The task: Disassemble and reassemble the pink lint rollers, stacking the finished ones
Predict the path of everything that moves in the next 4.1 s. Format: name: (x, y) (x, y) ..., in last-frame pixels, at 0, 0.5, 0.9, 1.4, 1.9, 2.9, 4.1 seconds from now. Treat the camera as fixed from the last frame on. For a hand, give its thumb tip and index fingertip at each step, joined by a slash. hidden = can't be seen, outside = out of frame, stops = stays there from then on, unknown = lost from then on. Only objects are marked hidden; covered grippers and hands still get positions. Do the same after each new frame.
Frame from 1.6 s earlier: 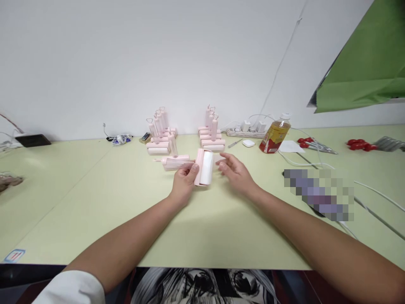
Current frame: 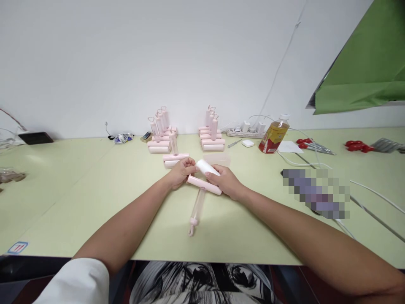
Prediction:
white adhesive paper roll: (208, 169) (212, 172) (209, 168) (209, 165) (210, 166) (210, 172) (242, 156)
left hand: (201, 169)/(194, 166) (202, 172)/(201, 161) (201, 169)/(195, 163) (201, 167)/(194, 163) (201, 168)/(195, 163) (202, 170)/(193, 165) (218, 179)/(209, 174)
right hand: (206, 172)/(205, 171) (213, 173)/(209, 167) (221, 167)/(211, 163) (223, 166)/(214, 161) (223, 166)/(214, 162) (222, 177)/(212, 167) (245, 145)/(245, 152)

